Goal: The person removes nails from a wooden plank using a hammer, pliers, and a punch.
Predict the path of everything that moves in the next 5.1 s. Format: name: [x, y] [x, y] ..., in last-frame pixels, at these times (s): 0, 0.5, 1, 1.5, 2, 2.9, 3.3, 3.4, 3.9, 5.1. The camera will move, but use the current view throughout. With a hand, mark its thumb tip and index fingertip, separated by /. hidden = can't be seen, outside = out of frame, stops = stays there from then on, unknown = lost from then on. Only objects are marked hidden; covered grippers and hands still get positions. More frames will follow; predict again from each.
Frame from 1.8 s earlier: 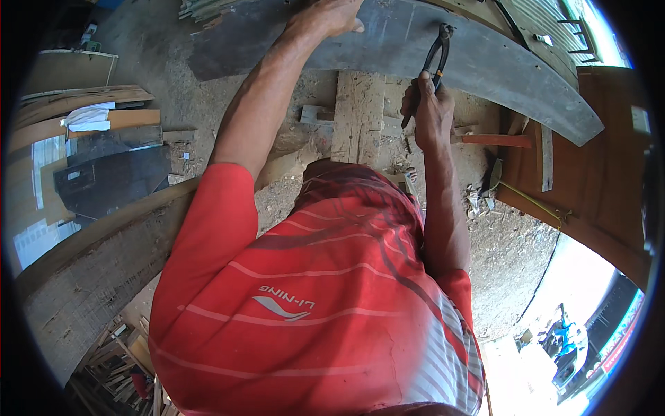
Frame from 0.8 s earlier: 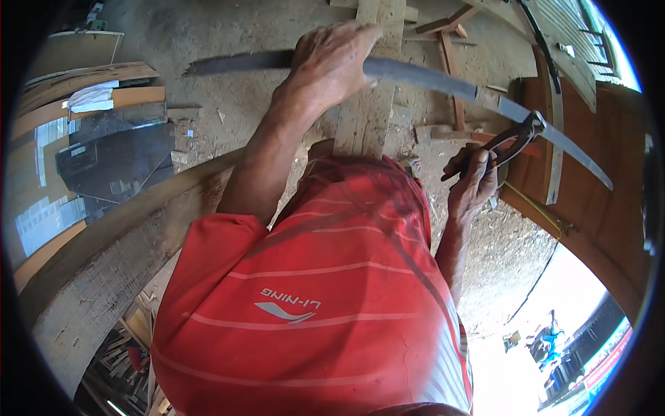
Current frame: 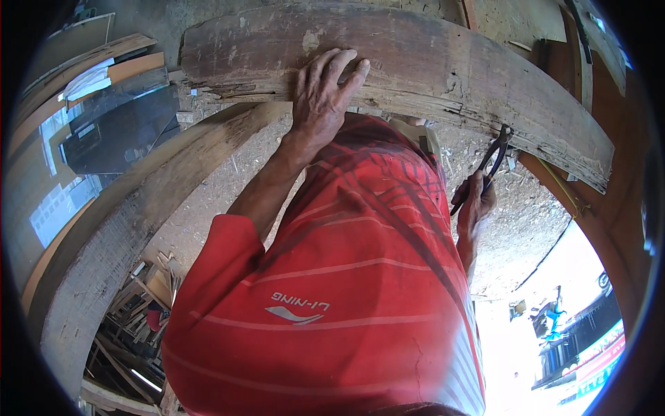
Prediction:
long wooden plank with one dark gray face: [410, 67] [397, 58] [381, 62] [429, 50] outside [451, 46] [485, 58] [485, 58] [485, 54] [482, 76]
black pincer pliers: [488, 164] [489, 160] [460, 151] [491, 152] [486, 155] [516, 108] [534, 139] [542, 149] [557, 112] outside
claw hammer with black handle: [579, 29] [579, 29] [579, 29] [579, 29] [579, 29] [579, 29] [579, 29] [579, 29] [579, 29] [575, 1]
left hand: [337, 92]/[367, 65] [345, 95]/[338, 59] [316, 98]/[324, 59] [291, 57]/[319, 11] outside [417, 4]/outside [371, 4]/outside [334, 11]/outside [251, 54]/[217, 61] [250, 62]/[223, 66]
right hand: [483, 172]/[471, 183] [479, 170]/[466, 182] [460, 167]/[456, 180] [487, 165]/[474, 174] [478, 167]/[468, 173] [499, 125]/[481, 133] [521, 149]/[500, 155] [529, 156]/[510, 161] [543, 121]/[533, 120] unknown

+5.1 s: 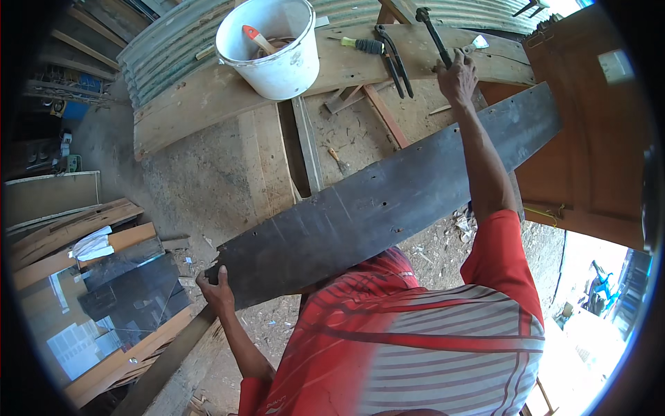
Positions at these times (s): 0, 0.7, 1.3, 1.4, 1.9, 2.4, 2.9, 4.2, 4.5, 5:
long wooden plank with one dark gray face: [395, 200] [393, 203] [386, 188] [387, 187] [388, 182] [390, 197] [377, 189] stops
claw hammer with black handle: [442, 52] [512, 48] [499, 168] [502, 178] [493, 200] [492, 223] [473, 253] [424, 277] [402, 278] [381, 293]
punch with black and yellow handle: [361, 45] [361, 45] [361, 45] [361, 45] [361, 45] [361, 45] hidden [295, 191] [292, 185] [296, 182]
left hand: [222, 268]/[205, 271] [212, 268]/[204, 274] [200, 257]/[200, 270] [199, 255]/[201, 267] [198, 254]/[202, 265] [197, 243]/[187, 246] [362, 53]/[363, 27] [314, 194]/[305, 175] [314, 191]/[306, 173] [319, 190]/[309, 175]
right hand: [440, 60]/[454, 51] [506, 28]/[501, 43] [478, 172]/[478, 184] [482, 178]/[481, 190] [486, 183]/[478, 187] [485, 211]/[480, 214] [457, 254]/[457, 263] [432, 266]/[430, 263] [413, 263]/[411, 266] [395, 279]/[398, 267]

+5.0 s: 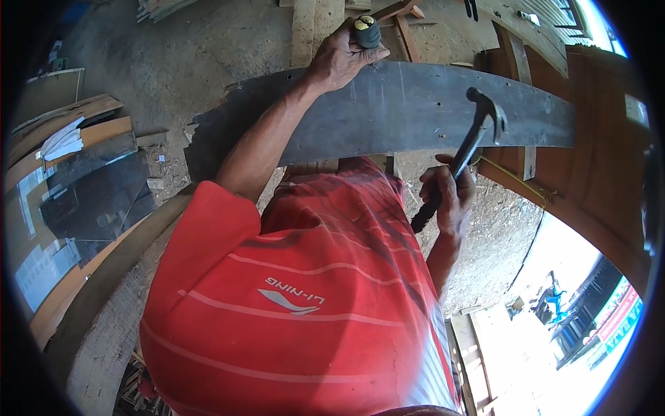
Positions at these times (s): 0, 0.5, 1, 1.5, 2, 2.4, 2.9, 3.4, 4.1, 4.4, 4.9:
claw hammer with black handle: [462, 156] [444, 129] [522, 121] [477, 113] [472, 104] [466, 126] [430, 152] [427, 152] [425, 139] [487, 115] [445, 127]
punch with black and yellow handle: [366, 33] [378, 38] [374, 31] [378, 33] [396, 49] [349, 27] [357, 32] [365, 35] [367, 35] [381, 47] [385, 57]
left hand: [383, 52]/[372, 38] [391, 59]/[378, 38] [392, 53]/[374, 35] [396, 56]/[378, 34] [402, 69]/[391, 42] [372, 39]/[355, 23] [376, 50]/[369, 45] [380, 55]/[374, 43] [380, 54]/[375, 42] [388, 65]/[383, 45] [391, 78]/[388, 63]
right hand: [450, 164]/[445, 158] [433, 138]/[439, 122] [500, 120]/[519, 93] [462, 117]/[476, 96] [456, 128]/[462, 126] [448, 132]/[448, 140] [421, 158]/[421, 168] [418, 153]/[420, 160] [416, 142]/[423, 148] [472, 125]/[468, 119] [434, 132]/[444, 145]

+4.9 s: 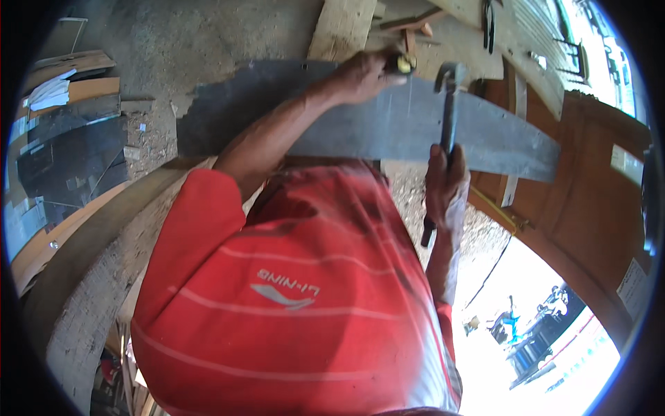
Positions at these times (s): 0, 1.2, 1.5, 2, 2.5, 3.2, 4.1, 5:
long wooden plank with one dark gray face: [379, 116] [379, 116] [379, 116] [379, 116] [379, 116] [407, 114] [454, 61] [421, 113]
claw hammer with black handle: [446, 144] [428, 156] [453, 151] [551, 262] [448, 156] [484, 205] [485, 213] [489, 203]
punch with black and yellow handle: [399, 66] [397, 67] [405, 72] [405, 68] [373, 43] [449, 197] [460, 213] [462, 203]
left hand: [400, 87]/[401, 72] [398, 78]/[399, 65] [404, 85]/[410, 66] [398, 80]/[402, 63] [393, 66]/[388, 53] [394, 164]/[426, 140] [437, 47]/outside [424, 89]/[419, 66]
right hand: [434, 146]/[440, 160] [417, 162]/[421, 164] [433, 157]/[446, 146] [562, 231]/[553, 205] [433, 160]/[436, 173] [459, 194]/[467, 195] [468, 210]/[470, 211] [469, 200]/[473, 199]

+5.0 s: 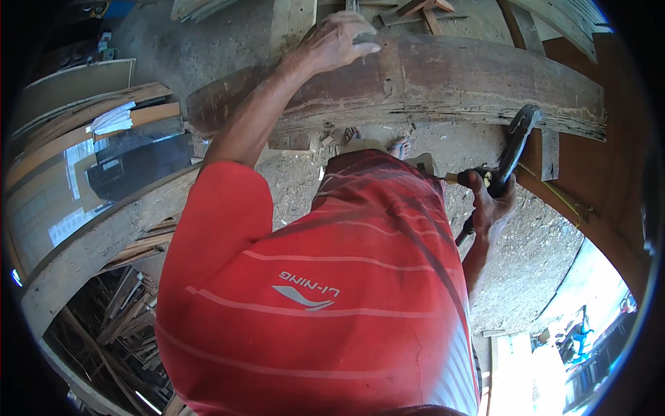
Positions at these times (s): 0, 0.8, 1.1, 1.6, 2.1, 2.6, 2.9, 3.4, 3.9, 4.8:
long wooden plank with one dark gray face: [403, 81] [355, 80] stops
black pincer pliers: outside outside outside outside outside [311, 108] [285, 109] [286, 122] [276, 121] [287, 118]
claw hammer with black handle: [502, 175] [399, 95] [427, 88] [448, 90] stops
punch with black and yellow handle: [468, 178] [307, 128] [287, 130] [286, 116] [286, 112] [330, 81] [322, 79] [338, 81] [347, 77] [317, 71]
left hand: [378, 51]/[371, 32] [317, 137]/[311, 117] [298, 129]/[283, 119] [299, 115]/[281, 109] [298, 109]/[284, 106] [340, 102]/[331, 79] [338, 97]/[326, 79] [346, 107]/[343, 80] [345, 103]/[356, 77] [330, 84]/[331, 72]
right hand: [472, 172]/[486, 173] [382, 106]/[397, 114] [433, 98]/[441, 89] outside [494, 11]/[479, 0] [349, 102]/[345, 80] [312, 95]/[334, 74] [317, 104]/[334, 88] [295, 94]/[336, 58] [304, 62]/[338, 69]

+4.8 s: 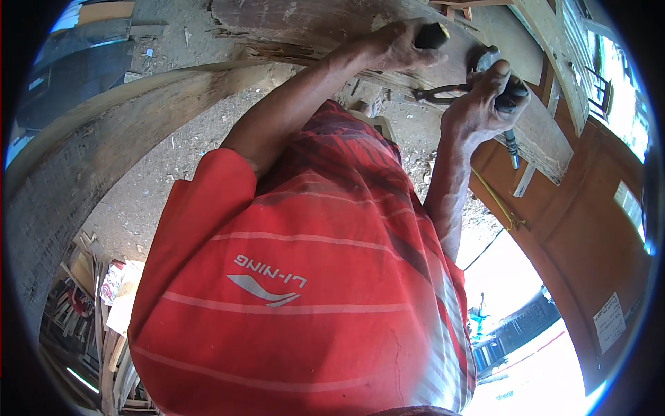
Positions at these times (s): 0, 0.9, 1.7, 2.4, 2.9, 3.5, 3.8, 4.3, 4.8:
black pincer pliers: [459, 94] [490, 123] [468, 162] [468, 169] [486, 164] [473, 129] [479, 139] [484, 161] [477, 142]
punch with black and yellow handle: [430, 36] [433, 44] [415, 73] [408, 73] [402, 72] [391, 59] [398, 61] [412, 68] [421, 55]
left hand: [447, 62]/[437, 45] [444, 70]/[437, 46] [444, 96]/[430, 58] [435, 98]/[409, 62] [425, 93]/[411, 65] [420, 80]/[397, 55] [426, 83]/[408, 57] [441, 88]/[432, 56] [448, 77]/[441, 59]
right hand: [504, 61]/[499, 76] [521, 122]/[515, 92] [487, 131]/[464, 80] [490, 138]/[455, 100] [499, 126]/[449, 110] [490, 78]/[444, 79] [501, 85]/[449, 82] [504, 111]/[463, 95] [515, 85]/[467, 71]

